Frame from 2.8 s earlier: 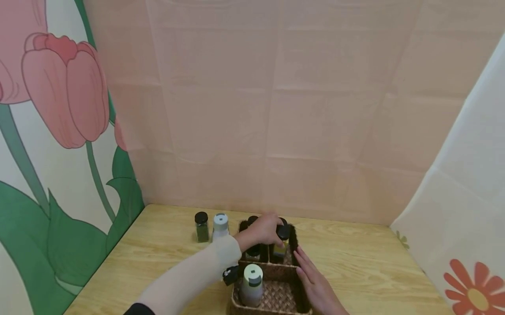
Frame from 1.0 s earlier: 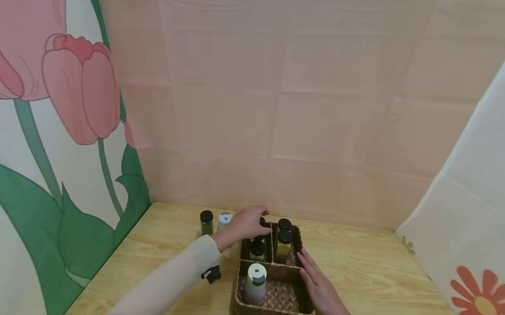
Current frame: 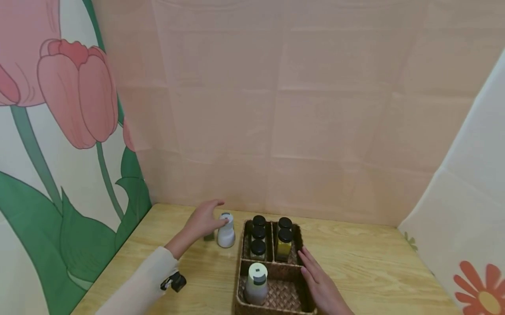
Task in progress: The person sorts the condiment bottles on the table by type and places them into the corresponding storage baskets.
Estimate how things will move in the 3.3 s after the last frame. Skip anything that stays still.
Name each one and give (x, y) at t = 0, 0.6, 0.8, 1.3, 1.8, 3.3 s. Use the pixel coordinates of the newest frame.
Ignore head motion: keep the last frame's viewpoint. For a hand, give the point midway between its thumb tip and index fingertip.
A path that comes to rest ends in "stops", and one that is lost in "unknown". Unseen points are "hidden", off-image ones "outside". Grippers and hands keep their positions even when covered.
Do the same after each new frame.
black-capped jar of green herbs: (208, 233) (208, 233) (208, 233) (208, 226) (207, 226) (205, 215)
left hand: (240, 211) (223, 215) (221, 215) (218, 220) (220, 221) (221, 211)

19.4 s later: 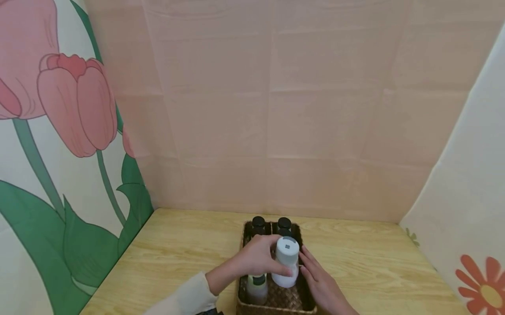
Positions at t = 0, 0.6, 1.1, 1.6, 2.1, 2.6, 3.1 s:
white shaker with pale blue cap: (286, 262) (289, 274) (291, 279) (290, 280) (289, 283) stops
left hand: (305, 258) (308, 272) (308, 280) (309, 280) (306, 281) stops

